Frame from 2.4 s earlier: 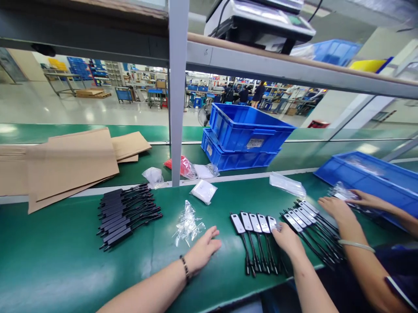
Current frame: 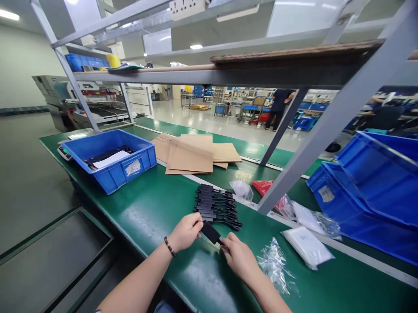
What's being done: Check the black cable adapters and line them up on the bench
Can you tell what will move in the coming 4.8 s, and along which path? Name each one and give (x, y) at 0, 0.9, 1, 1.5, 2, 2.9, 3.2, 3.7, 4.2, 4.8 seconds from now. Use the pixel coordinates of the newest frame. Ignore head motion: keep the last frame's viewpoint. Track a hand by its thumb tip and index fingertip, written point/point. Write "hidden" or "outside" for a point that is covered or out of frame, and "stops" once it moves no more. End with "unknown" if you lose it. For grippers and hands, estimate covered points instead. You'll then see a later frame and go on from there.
black cable adapter with silver face: (210, 232) (268, 273) (267, 275) (268, 278) (268, 275) (267, 275) (263, 268) (265, 272) outside outside
left hand: (201, 223)/(201, 230) (262, 249)/(283, 270) (261, 250)/(281, 271) (264, 255)/(279, 272) (263, 252)/(277, 271) (263, 252)/(276, 270) (256, 244)/(272, 263) (258, 250)/(276, 264) (220, 242)/(217, 233) (203, 229)/(201, 232)
right hand: (225, 246)/(223, 250) (284, 297)/(288, 301) (296, 291)/(293, 296) (282, 273)/(284, 286) (287, 274)/(286, 292) (279, 269)/(281, 284) (282, 264)/(287, 278) (269, 296)/(273, 306) outside outside

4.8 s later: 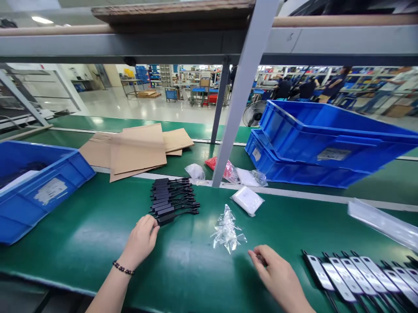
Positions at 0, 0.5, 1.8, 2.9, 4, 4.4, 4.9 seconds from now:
black cable adapter with silver face: (166, 217) (199, 243) (213, 239) (213, 239) (230, 242) (306, 265) (300, 264)
left hand: (157, 226)/(156, 230) (199, 222)/(197, 229) (206, 227)/(218, 236) (206, 226)/(217, 234) (219, 239)/(230, 246) (211, 248)/(215, 246) (155, 222)/(152, 217)
right hand: (252, 254)/(256, 261) (203, 269)/(206, 283) (223, 233)/(226, 241) (220, 229)/(223, 240) (235, 269)/(243, 286) (316, 291)/(325, 310) (309, 290)/(316, 310)

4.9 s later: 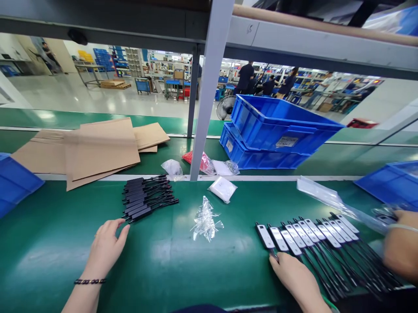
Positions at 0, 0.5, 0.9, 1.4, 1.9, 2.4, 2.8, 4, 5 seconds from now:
black cable adapter with silver face: (140, 214) (141, 213) (143, 221) (186, 228) (192, 225) (193, 227) (194, 227) (190, 223) (227, 228)
left hand: (128, 226)/(125, 222) (130, 224)/(132, 226) (131, 225)/(134, 229) (177, 211)/(180, 207) (182, 216)/(198, 221) (185, 219)/(196, 224) (187, 220)/(196, 224) (183, 217)/(193, 221) (194, 226)/(204, 223)
right hand: (272, 254)/(277, 269) (263, 241)/(273, 254) (206, 241)/(202, 239) (191, 253)/(198, 264) (206, 230)/(207, 235) (201, 218)/(205, 225) (200, 218)/(205, 227) (205, 216)/(211, 228) (237, 246)/(245, 262)

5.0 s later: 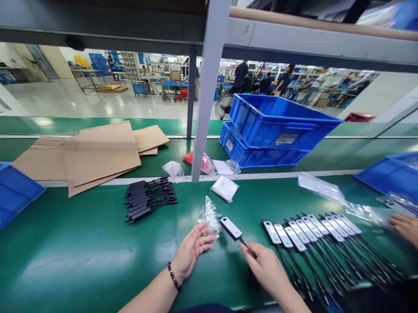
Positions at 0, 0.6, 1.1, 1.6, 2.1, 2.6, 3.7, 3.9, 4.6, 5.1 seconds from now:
black cable adapter with silver face: (231, 228) (264, 232) (263, 233) (261, 234) (264, 232) stops
black cable adapter with silver face: (140, 215) (140, 215) (141, 213) (141, 216) (144, 217) (151, 220) (199, 235) stops
left hand: (198, 228)/(209, 224) (153, 223)/(152, 215) (135, 219)/(133, 218) (135, 223)/(133, 225) (141, 227)/(137, 218) (155, 226)/(154, 213) (193, 221)/(204, 225) stops
right hand: (243, 246)/(251, 262) (268, 247)/(276, 259) (276, 257)/(272, 257) (260, 250)/(263, 255) (251, 245)/(251, 237) unknown

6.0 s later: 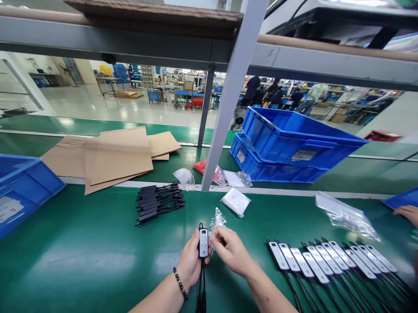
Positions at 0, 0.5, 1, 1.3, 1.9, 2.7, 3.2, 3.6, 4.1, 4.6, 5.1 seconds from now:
black cable adapter with silver face: (204, 243) (199, 238) (198, 238) (218, 243) (269, 257) (268, 253) stops
black cable adapter with silver face: (148, 217) (148, 217) (148, 217) (148, 217) (148, 217) (148, 217) (152, 222) (198, 257) (208, 244) stops
left hand: (199, 230)/(208, 236) (195, 228)/(204, 232) (192, 228)/(204, 227) (206, 243)/(223, 242) (231, 274)/(243, 274) (140, 223)/(140, 220) (148, 223)/(147, 230) (199, 231)/(194, 238) (199, 230)/(215, 235) (199, 232)/(213, 241) (201, 233)/(212, 241)
right hand: (212, 236)/(214, 242) (216, 229)/(218, 234) (219, 246)/(221, 252) (223, 271)/(228, 284) (283, 281)/(282, 289) (245, 272)/(252, 282) (235, 271)/(239, 280) (203, 284)/(204, 298) (212, 272)/(218, 280) (218, 237)/(220, 244) (216, 234)/(219, 245)

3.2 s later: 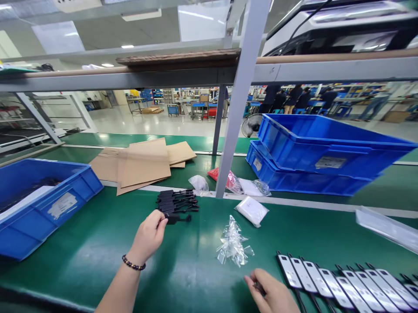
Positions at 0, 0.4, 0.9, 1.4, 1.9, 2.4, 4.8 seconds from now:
black cable adapter with silver face: (169, 219) (209, 252) (220, 247) (220, 249) (220, 250) (217, 244) (278, 267)
pile of clear plastic film scraps: (233, 243) (233, 243) (233, 243) (233, 243) (233, 243) (233, 243) (230, 221)
left hand: (166, 221)/(165, 227) (210, 231)/(205, 237) (211, 233)/(227, 240) (211, 236)/(225, 246) (213, 237)/(224, 247) (208, 233)/(222, 242) (243, 255)/(245, 239)
right hand: (247, 280)/(253, 291) (213, 282)/(214, 297) (223, 276)/(230, 286) (229, 243)/(232, 250) (227, 240)/(231, 251) (232, 234)/(239, 244) unknown

